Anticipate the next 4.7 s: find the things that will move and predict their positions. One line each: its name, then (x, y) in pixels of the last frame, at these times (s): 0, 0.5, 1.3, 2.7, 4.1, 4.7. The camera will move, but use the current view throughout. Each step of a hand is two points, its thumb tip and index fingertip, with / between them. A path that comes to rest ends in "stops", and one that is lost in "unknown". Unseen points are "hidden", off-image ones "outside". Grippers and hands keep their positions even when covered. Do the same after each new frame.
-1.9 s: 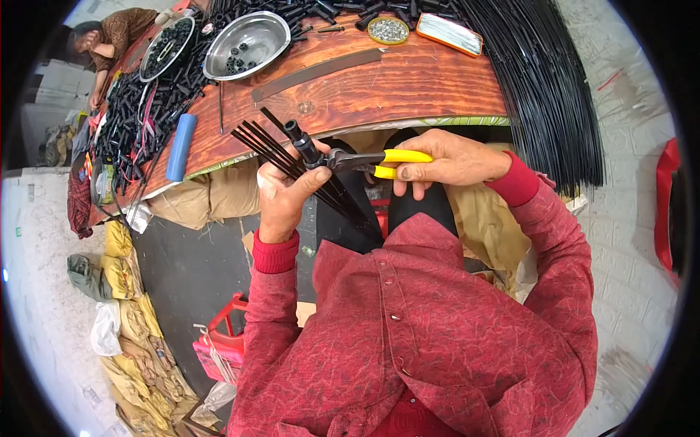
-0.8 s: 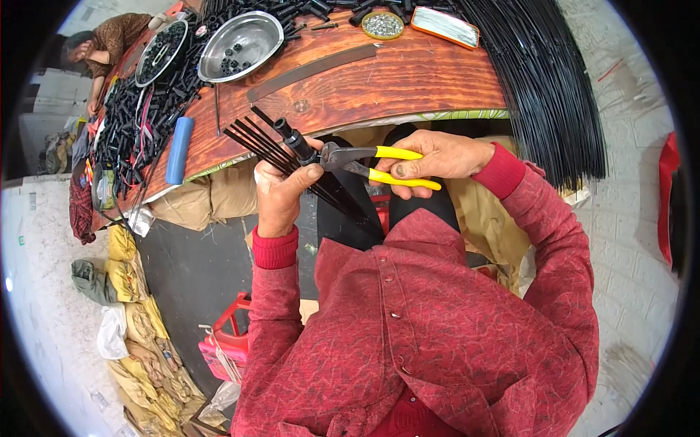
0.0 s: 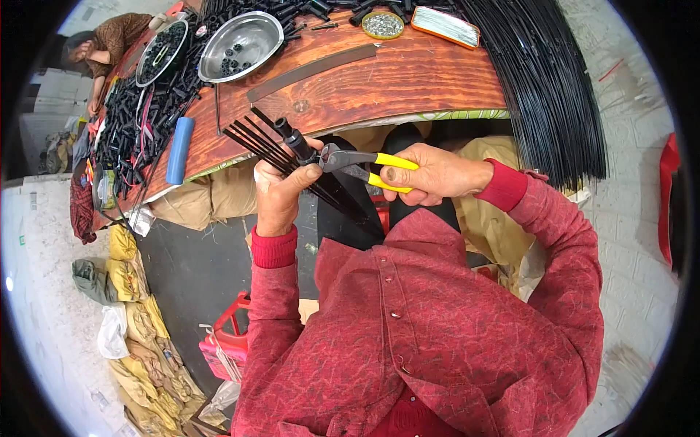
yellow-handled pliers: (373, 169) (385, 159) (401, 106) (379, 26) (377, 22) (355, 58)
black umbrella rib frame: (314, 179) (318, 174) (317, 176) (301, 149) (303, 159) (310, 157)
left hand: (319, 169)/(314, 146) (317, 164)/(316, 138) (311, 171)/(309, 143) (303, 137)/(306, 126) (294, 145)/(291, 131) (309, 142)/(309, 124)
right hand: (381, 173)/(395, 202) (397, 165)/(402, 184) (412, 124)/(402, 137) (385, 32)/(389, 24) (377, 29)/(383, 24) (342, 84)/(348, 87)

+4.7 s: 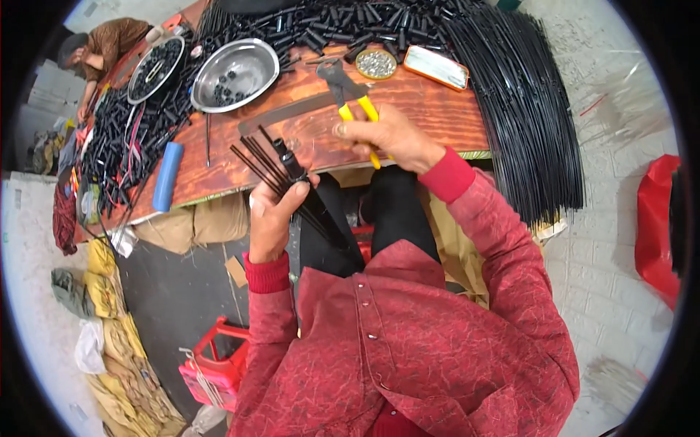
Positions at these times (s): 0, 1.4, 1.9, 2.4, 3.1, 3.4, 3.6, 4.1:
yellow-handled pliers: (353, 104) (331, 203) (335, 198) (336, 212) (340, 193) (350, 166) (352, 157) (349, 158)
black umbrella rib frame: (304, 200) (304, 200) (306, 196) (307, 196) (319, 214) (315, 207) stops
left hand: (304, 186)/(303, 167) (314, 190)/(310, 170) (314, 186)/(310, 170) (320, 194)/(314, 171) (319, 184)/(313, 168) (320, 190)/(315, 164) (315, 196)/(313, 165) (315, 194)/(312, 167)
right hand: (340, 130)/(344, 132) (337, 194)/(334, 186) (337, 191)/(335, 182) (341, 199)/(335, 188) (338, 190)/(337, 178) (334, 186)/(335, 177) (331, 180)/(333, 185) (327, 179)/(333, 186)

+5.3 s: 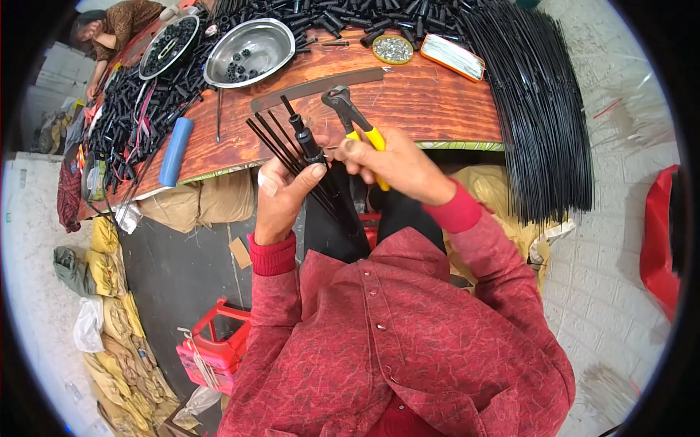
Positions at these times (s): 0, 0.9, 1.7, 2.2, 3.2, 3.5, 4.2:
yellow-handled pliers: (359, 130) (379, 161) (383, 161) (389, 158) (376, 145) (378, 148) (380, 158)
right hand: (348, 146)/(346, 157) (376, 174)/(381, 184) (375, 170)/(378, 180) (380, 165)/(390, 181) (375, 157)/(392, 146) (377, 160)/(393, 148) (367, 169)/(385, 183)

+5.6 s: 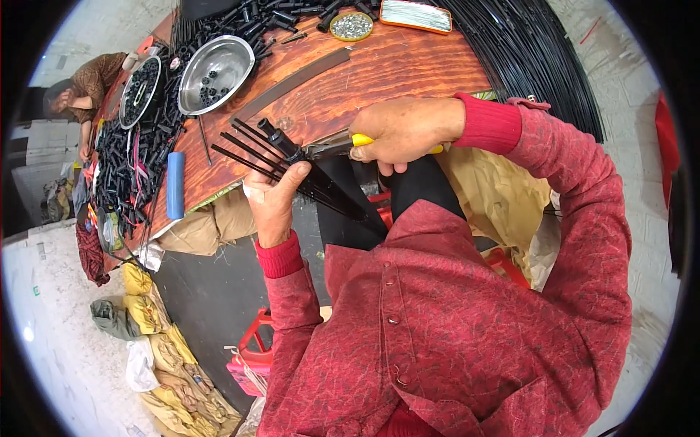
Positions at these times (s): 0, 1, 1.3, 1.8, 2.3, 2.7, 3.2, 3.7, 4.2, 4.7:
yellow-handled pliers: (359, 143) (366, 160) (369, 158) (358, 161) (393, 96) (396, 86) (403, 84) stops
black umbrella rib frame: (311, 181) (308, 187) (312, 187) (310, 183) (308, 179) (353, 151) (190, 226) (357, 146) (393, 136) (378, 137)
left hand: (306, 164)/(294, 146) (303, 177)/(293, 156) (307, 175)/(296, 152) (303, 162)/(293, 144) (299, 169)/(297, 149) (366, 149)/(373, 131) (112, 274)/(109, 255) (260, 191)/(273, 180) (371, 198)/(385, 193) (378, 202)/(387, 199)
right hand: (359, 158)/(375, 157) (357, 170)/(376, 184) (359, 170)/(381, 183) (347, 173)/(366, 186) (390, 108)/(403, 95) (395, 93)/(394, 73) (422, 180)/(424, 173) (400, 115)/(394, 114) (399, 128)/(407, 125) (375, 137)/(388, 138)

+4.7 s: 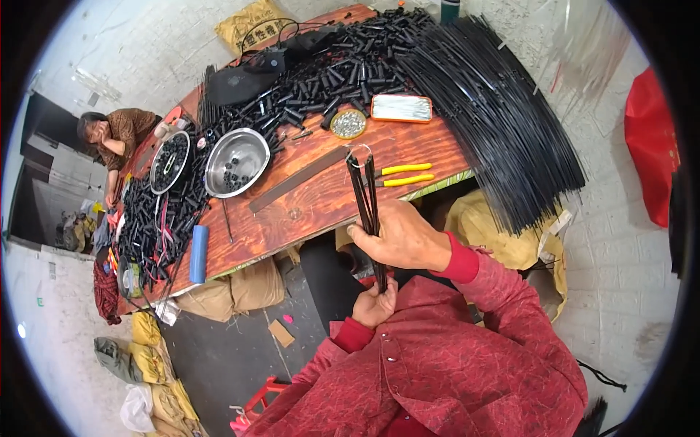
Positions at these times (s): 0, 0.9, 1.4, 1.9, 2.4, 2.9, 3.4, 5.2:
black umbrella rib frame: (372, 224) (356, 251) (353, 239) (349, 248) (342, 254) (337, 255) (342, 262) (307, 263)
left hand: (378, 280)/(386, 277) (376, 289)/(389, 289) (323, 224)/(311, 195) (321, 220)/(301, 193) (317, 225)/(294, 199) (312, 229)/(291, 204) (319, 233)/(284, 193) (255, 241)/(240, 216)
right hand: (361, 229)/(372, 229) (346, 252)/(363, 252) (345, 252)/(355, 246) (350, 263)/(356, 237) (315, 204)/(311, 199) (311, 185)/(324, 195) (315, 225)/(328, 210) (293, 241)/(292, 232)

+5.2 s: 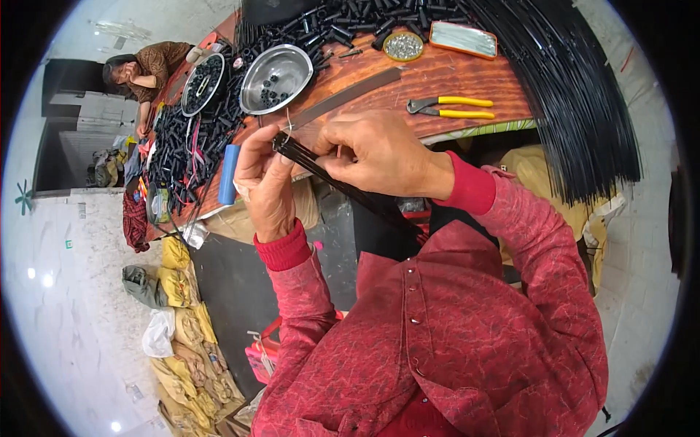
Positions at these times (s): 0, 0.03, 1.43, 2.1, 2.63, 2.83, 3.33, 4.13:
black umbrella rib frame: (345, 186) (345, 187) (358, 231) (347, 195) (364, 158) (362, 164) (358, 164) (364, 171)
left hand: (287, 157)/(273, 129) (286, 156)/(271, 129) (238, 281)/(211, 261) (292, 187)/(269, 157) (318, 123)/(301, 98) (318, 122)/(299, 96) (317, 114)/(302, 97) (306, 118)/(314, 107)
right hand: (331, 160)/(331, 150) (331, 159)/(332, 149) (360, 120)/(355, 125) (345, 135)/(342, 134) (369, 99)/(368, 94) (364, 118)/(359, 116) (355, 130)/(354, 130) (360, 128)/(362, 129)

